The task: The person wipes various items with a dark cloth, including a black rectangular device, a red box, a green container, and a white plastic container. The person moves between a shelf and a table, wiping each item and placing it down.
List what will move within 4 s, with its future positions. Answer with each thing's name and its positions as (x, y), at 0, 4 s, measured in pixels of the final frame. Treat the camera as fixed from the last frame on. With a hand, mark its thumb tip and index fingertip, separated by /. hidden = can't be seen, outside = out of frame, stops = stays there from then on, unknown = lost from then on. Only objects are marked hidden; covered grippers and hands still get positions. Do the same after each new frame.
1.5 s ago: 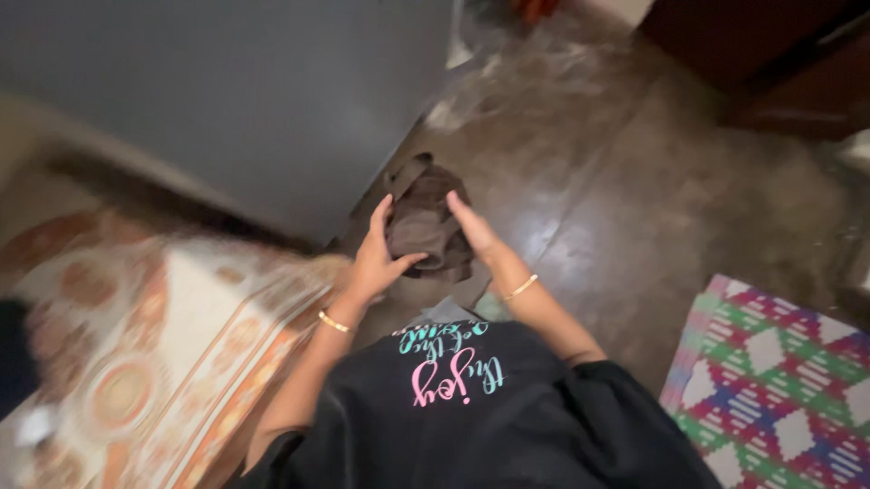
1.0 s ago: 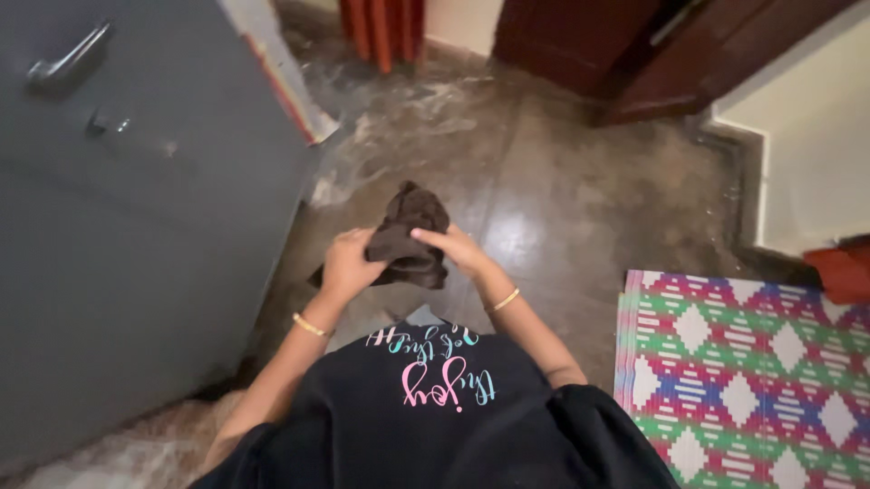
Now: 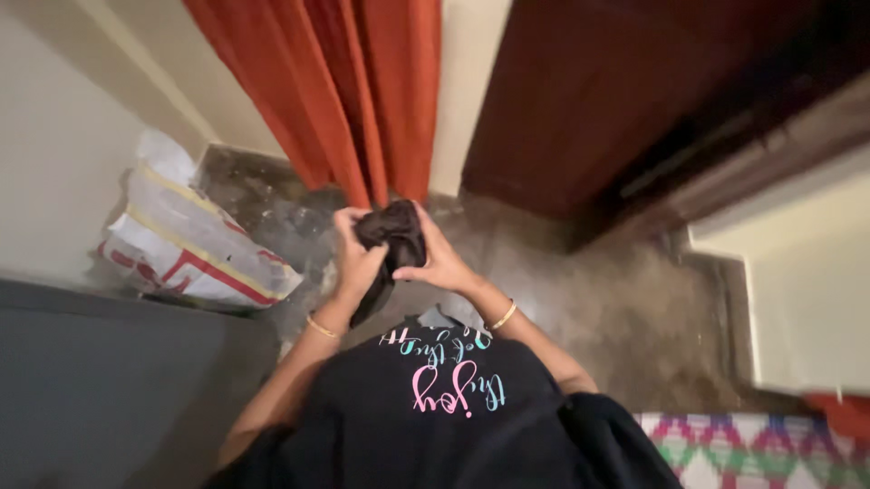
dark brown cloth: (391, 239) outside
orange curtain: (353, 88) outside
left hand: (383, 246)/(363, 219) outside
right hand: (395, 282)/(413, 208) outside

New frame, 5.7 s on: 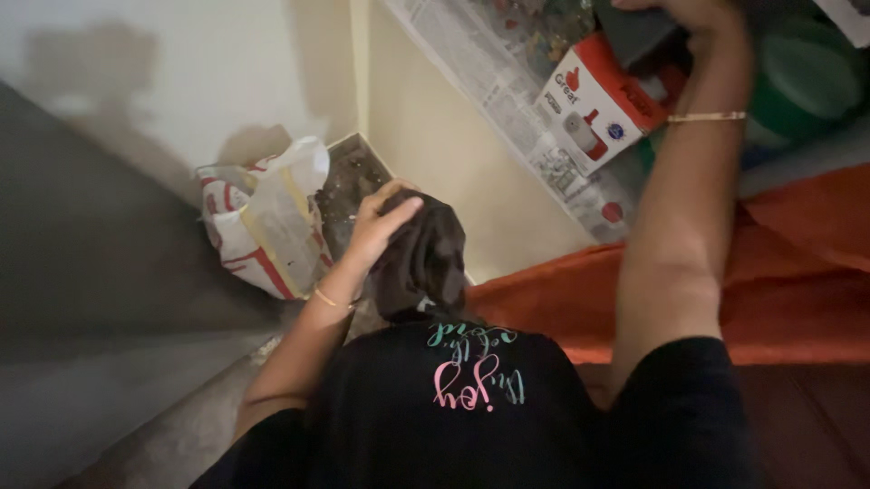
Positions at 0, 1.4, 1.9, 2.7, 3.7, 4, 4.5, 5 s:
dark brown cloth: (419, 255) (352, 287) (322, 293) (275, 258) (447, 163) (366, 236) (325, 323) outside
long black rectangular device: hidden (322, 192) (312, 190) (224, 194) (258, 174) (375, 354) (325, 476) outside
white cable: outside outside (198, 141) outside hidden hidden hidden hidden
left hand: (416, 203)/(420, 198) (370, 216)/(376, 198) (336, 223)/(349, 221) (221, 211)/(255, 204) (303, 209)/(320, 188) (397, 324)/(367, 257) (396, 468)/(321, 398) outside

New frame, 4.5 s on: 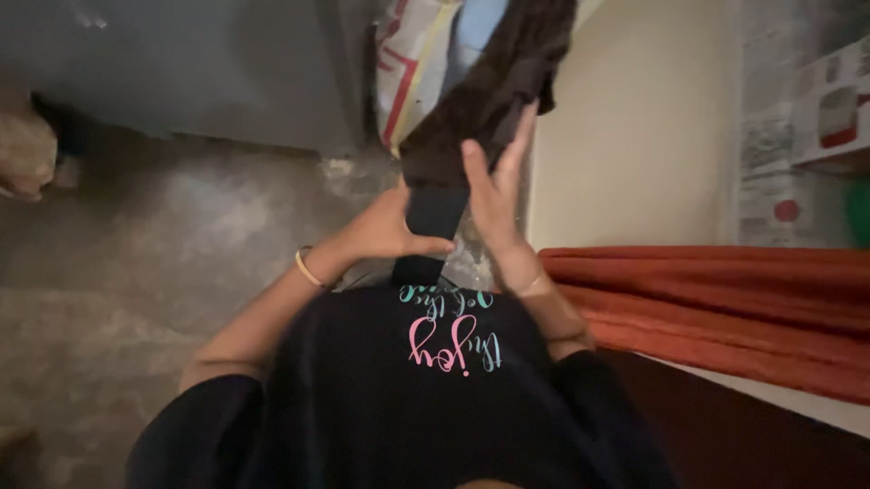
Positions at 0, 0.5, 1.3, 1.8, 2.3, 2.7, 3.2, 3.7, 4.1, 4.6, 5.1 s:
dark brown cloth: (489, 95) (306, 21) outside outside outside outside outside outside outside outside outside
long black rectangular device: (446, 170) outside outside outside outside outside outside outside outside outside hidden
left hand: (449, 250)/(432, 158) (165, 331)/(111, 243) outside outside outside outside outside outside outside outside outside
right hand: (468, 138)/(530, 97) (293, 41)/(291, 4) outside outside outside outside outside outside outside outside outside

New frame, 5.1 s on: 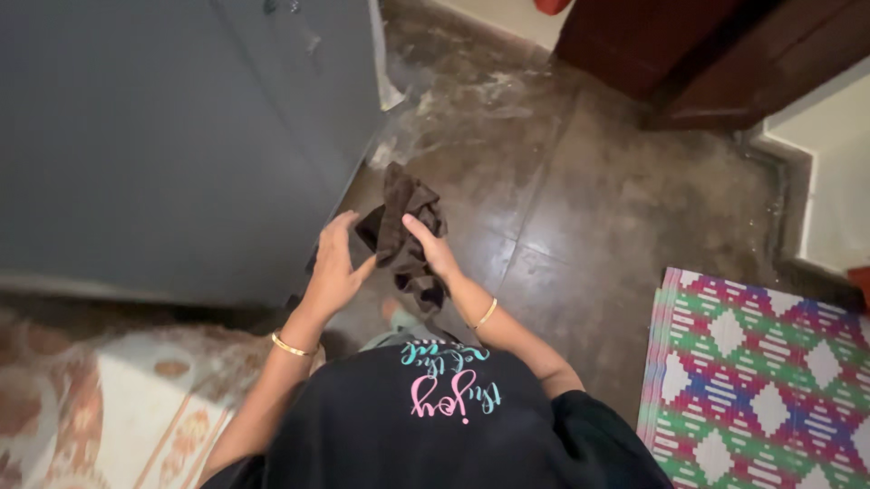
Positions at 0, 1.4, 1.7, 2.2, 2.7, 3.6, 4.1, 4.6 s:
dark brown cloth: (408, 238) outside outside outside outside outside outside outside
left hand: (379, 258)/(353, 212) outside outside outside outside outside outside outside
right hand: (407, 219)/(404, 206) outside outside outside outside outside outside outside

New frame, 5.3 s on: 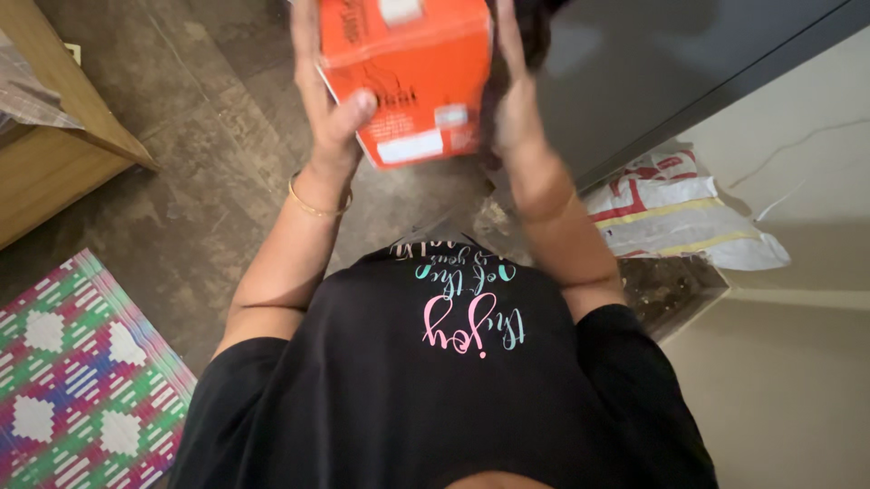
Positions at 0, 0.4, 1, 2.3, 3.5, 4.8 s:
dark brown cloth: (523, 41) (492, 77) (430, 82) (76, 97) outside outside
red and white box: (408, 79) (378, 71) (312, 31) outside outside outside
left hand: (366, 106)/outside (315, 80)/outside (367, 56)/(274, 9) outside outside outside
right hand: (500, 41)/(477, 9) (479, 93)/(453, 68) (385, 118)/(400, 59) (82, 79)/(57, 42) outside outside

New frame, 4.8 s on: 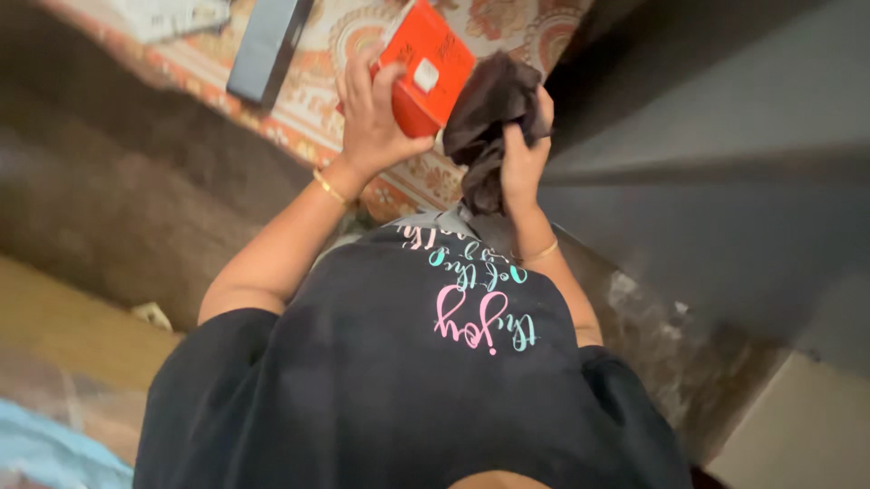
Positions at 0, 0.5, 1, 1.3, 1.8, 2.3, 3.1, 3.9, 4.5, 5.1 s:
dark brown cloth: (492, 122) (442, 90) (460, 174) (544, 279) outside outside outside outside outside outside
red and white box: (424, 71) (332, 36) outside (367, 72) hidden hidden hidden hidden hidden hidden
left hand: (430, 133)/(397, 67) (370, 129)/(332, 52) (363, 62)/(327, 22) (531, 184)/(524, 176) outside outside outside outside outside outside
right hand: (490, 129)/(496, 103) (443, 64)/(447, 44) (476, 159)/(484, 141) (574, 276)/(573, 266) outside outside outside outside outside outside

